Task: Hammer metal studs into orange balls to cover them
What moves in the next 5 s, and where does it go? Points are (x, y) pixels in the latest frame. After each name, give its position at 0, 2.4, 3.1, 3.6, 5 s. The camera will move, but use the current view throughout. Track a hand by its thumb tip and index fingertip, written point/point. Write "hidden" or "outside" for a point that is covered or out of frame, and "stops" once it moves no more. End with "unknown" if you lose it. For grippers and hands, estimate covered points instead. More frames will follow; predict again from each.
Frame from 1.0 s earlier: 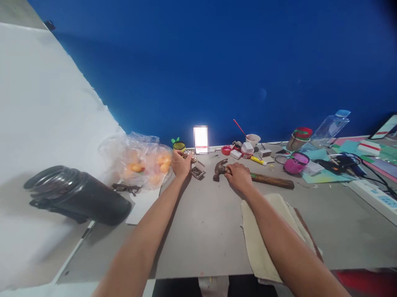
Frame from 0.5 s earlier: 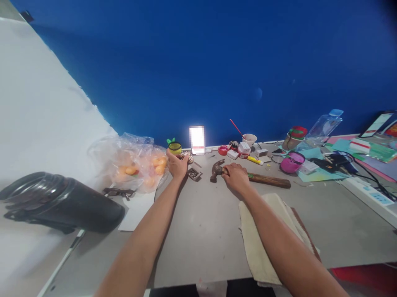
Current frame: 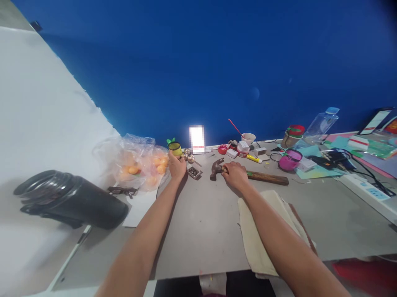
orange ball: hidden hidden (141, 190) (144, 230) hidden
left hand: (182, 159)/(172, 149) (155, 158)/(151, 154) (139, 180)/(140, 180) (148, 211)/(148, 214) (242, 223)/(243, 225)
right hand: (224, 172)/(224, 170) (224, 173)/(224, 170) (223, 173)/(224, 168) (230, 151)/(231, 155) (215, 167)/(214, 168)

